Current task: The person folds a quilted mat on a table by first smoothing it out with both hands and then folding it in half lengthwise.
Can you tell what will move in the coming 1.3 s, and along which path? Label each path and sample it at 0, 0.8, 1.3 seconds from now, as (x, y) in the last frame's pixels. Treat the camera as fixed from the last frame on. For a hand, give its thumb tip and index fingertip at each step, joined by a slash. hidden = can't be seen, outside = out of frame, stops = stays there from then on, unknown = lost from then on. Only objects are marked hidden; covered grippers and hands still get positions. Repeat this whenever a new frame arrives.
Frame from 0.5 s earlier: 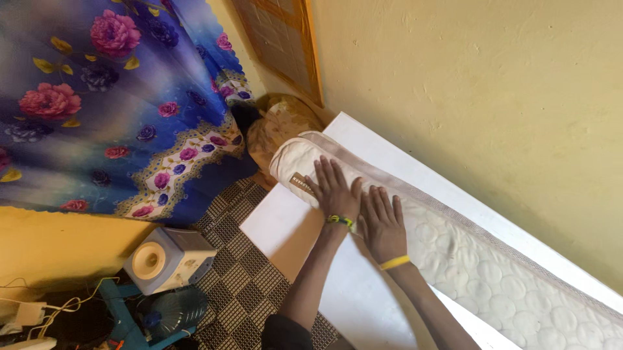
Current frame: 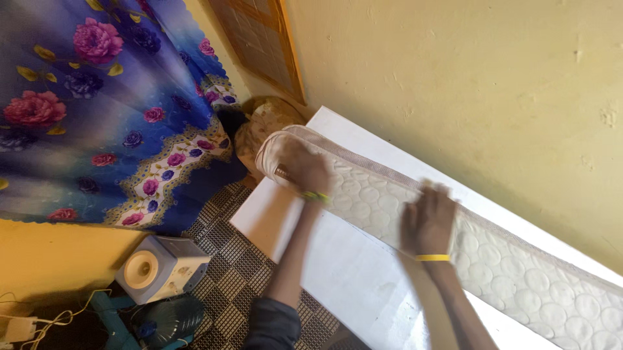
left hand: (329, 158)/(304, 142) (485, 248)/(457, 218) (481, 250)/(457, 222)
right hand: (411, 208)/(427, 186) (502, 283)/(516, 258) (577, 317)/(609, 298)

